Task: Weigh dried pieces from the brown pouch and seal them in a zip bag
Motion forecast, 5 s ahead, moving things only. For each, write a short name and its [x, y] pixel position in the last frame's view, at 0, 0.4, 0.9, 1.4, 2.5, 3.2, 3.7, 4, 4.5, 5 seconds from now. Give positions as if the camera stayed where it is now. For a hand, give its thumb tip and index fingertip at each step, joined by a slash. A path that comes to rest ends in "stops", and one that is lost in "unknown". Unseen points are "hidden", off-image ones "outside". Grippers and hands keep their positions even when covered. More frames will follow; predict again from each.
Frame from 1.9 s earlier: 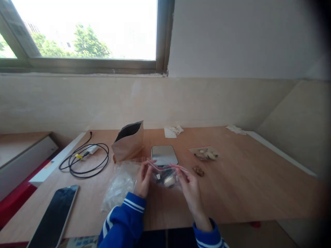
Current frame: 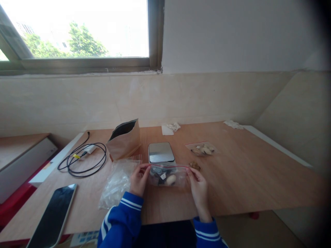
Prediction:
left hand: [150, 168]/[149, 165] [149, 168]/[149, 165] [148, 169]/[149, 166] [151, 170]/[151, 169] [153, 171]/[152, 169] [153, 171]/[152, 172] stops
right hand: [189, 170]/[186, 169] [189, 171]/[186, 168] [188, 170]/[186, 169] [184, 170]/[183, 169] [181, 171]/[179, 169] [181, 171]/[179, 170] [180, 172]/[177, 168] [177, 173]/[175, 170] [177, 173]/[176, 172] [175, 175]/[174, 170]

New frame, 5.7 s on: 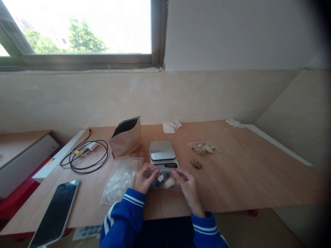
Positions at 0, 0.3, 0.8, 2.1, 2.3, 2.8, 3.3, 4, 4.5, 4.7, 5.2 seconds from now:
right hand: [174, 172]/[172, 171] [176, 172]/[175, 171] [174, 173]/[174, 165] [169, 174]/[168, 172] [168, 174]/[168, 173] [168, 175]/[168, 176] [167, 174]/[167, 172] [165, 175]/[166, 174] [168, 172]/[167, 172] [166, 174]/[165, 169] [166, 173]/[164, 174]

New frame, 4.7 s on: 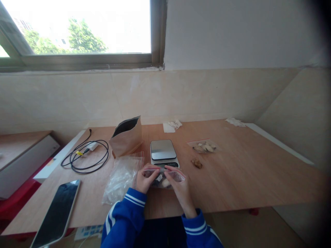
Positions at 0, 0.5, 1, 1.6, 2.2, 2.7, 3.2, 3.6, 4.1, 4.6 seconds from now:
clear zip bag of dried pieces: [163, 178] [164, 180] [165, 182] [166, 181] [168, 180] [182, 180] [218, 152] [206, 149] stops
brown dried piece: [197, 163] [197, 163] [197, 163] [197, 163] [197, 163] [197, 163] [197, 163] [197, 163] [197, 163] [190, 159]
left hand: [160, 171]/[160, 171] [160, 172]/[160, 173] [161, 172]/[160, 172] [157, 170]/[161, 172] [154, 167]/[161, 171] [144, 164]/[160, 170] [140, 165]/[148, 164] [121, 161]/[107, 158] [123, 150]/[114, 142] [124, 156]/[121, 149]
right hand: [166, 173]/[166, 168] [167, 173]/[165, 173] [166, 176]/[164, 173] [171, 172]/[170, 172] [185, 169]/[175, 171] [212, 162]/[196, 170] [235, 135]/[228, 141] [220, 140]/[222, 135] [204, 147]/[205, 142] [188, 160]/[188, 155]

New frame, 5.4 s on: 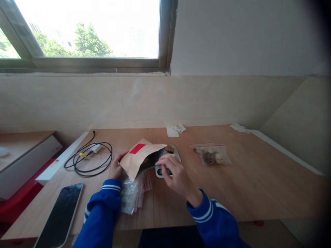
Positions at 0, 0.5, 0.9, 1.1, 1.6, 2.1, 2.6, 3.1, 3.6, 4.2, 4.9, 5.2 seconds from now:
handful of dark dried pieces: hidden hidden hidden hidden [161, 174] [176, 154] [166, 152] [166, 153] stops

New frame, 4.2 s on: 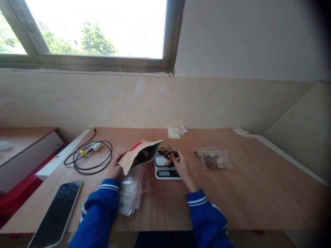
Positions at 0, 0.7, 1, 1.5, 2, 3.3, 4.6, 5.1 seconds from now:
brown paper pouch with red label: [139, 155] [139, 155] [139, 155] [139, 155] [138, 155] [139, 155] [140, 162] [142, 165]
right hand: [172, 154]/[170, 152] [175, 153]/[175, 151] [171, 156]/[170, 149] [161, 157]/[157, 153] [154, 166]/[151, 160] [173, 165]/[170, 165] [143, 177]/[136, 174] unknown

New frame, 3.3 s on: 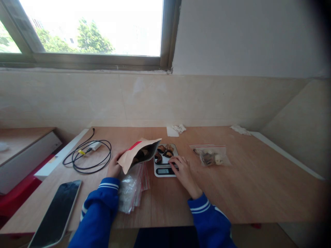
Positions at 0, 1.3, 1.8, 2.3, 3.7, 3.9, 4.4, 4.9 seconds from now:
brown paper pouch with red label: [138, 154] [140, 161] [141, 163] [141, 163] [139, 159] [137, 154] [135, 149] [136, 148]
dark and tan dried pieces: hidden hidden hidden hidden [153, 170] [166, 162] [173, 157] [184, 156]
right hand: [172, 163]/[169, 163] [142, 175]/[135, 172] unknown

